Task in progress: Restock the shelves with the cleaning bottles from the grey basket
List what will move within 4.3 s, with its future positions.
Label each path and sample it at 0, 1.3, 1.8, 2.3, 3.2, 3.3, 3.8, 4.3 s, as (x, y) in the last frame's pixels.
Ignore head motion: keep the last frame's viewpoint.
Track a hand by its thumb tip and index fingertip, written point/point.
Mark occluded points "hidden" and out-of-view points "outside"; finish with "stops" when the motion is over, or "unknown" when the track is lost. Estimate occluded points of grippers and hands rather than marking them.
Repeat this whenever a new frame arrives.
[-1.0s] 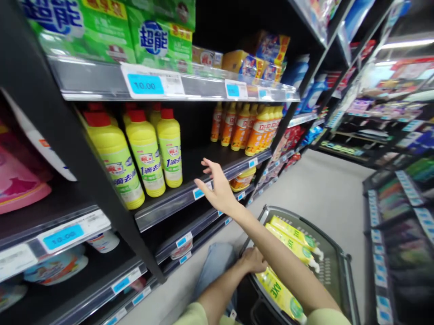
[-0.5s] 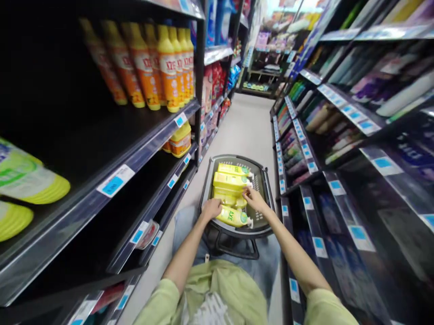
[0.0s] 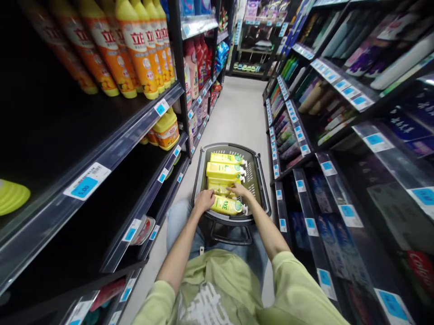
yellow AXE pump bottle: (224, 170) hidden (230, 168) (227, 158) (230, 148) (234, 148) (242, 148) (242, 149)
left hand: (213, 194)/(214, 196) (218, 195)/(218, 195) (222, 176)/(226, 163) (226, 168)/(220, 157) (224, 151)/(218, 150) (221, 149)/(220, 149) (228, 156)/(226, 149) (227, 156)/(226, 150)

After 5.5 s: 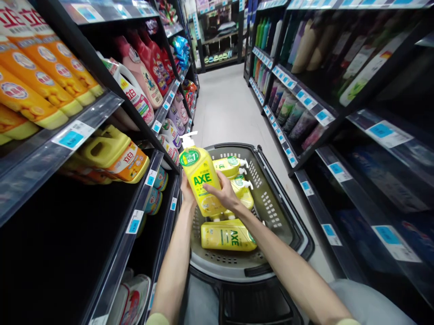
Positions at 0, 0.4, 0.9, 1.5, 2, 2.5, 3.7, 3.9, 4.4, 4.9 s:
yellow AXE pump bottle: (202, 179) (201, 184) (207, 184) (220, 174) (219, 174) (217, 176) (235, 172) (245, 171) (236, 163) (242, 164)
left hand: (185, 169)/(201, 167) (181, 168)/(201, 164) (206, 171)/(206, 166) (212, 175)/(208, 158) (213, 173)/(213, 162) (215, 176)/(208, 159) (213, 180)/(228, 179) (229, 192)/(243, 188) (237, 190)/(228, 171) (239, 195)/(226, 167)
right hand: (203, 185)/(206, 176) (199, 187)/(198, 182) unknown

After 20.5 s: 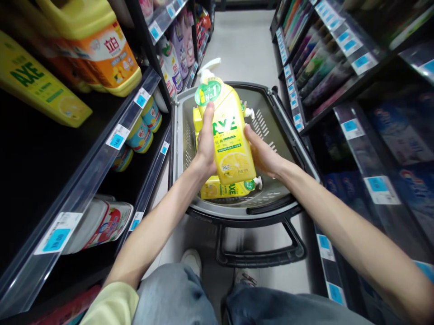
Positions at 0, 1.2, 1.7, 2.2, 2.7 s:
yellow AXE pump bottle: (226, 131) (227, 133) (229, 130) (133, 120) (23, 80)
left hand: (201, 106)/(224, 105) (203, 114)/(212, 122) (242, 116)/(231, 116) (121, 94)/(129, 105) (10, 41)/(4, 49)
right hand: (246, 127)/(218, 137) (229, 144)/(217, 142) (229, 145)/(228, 139) (230, 146)/(229, 151) (231, 151)/(232, 157)

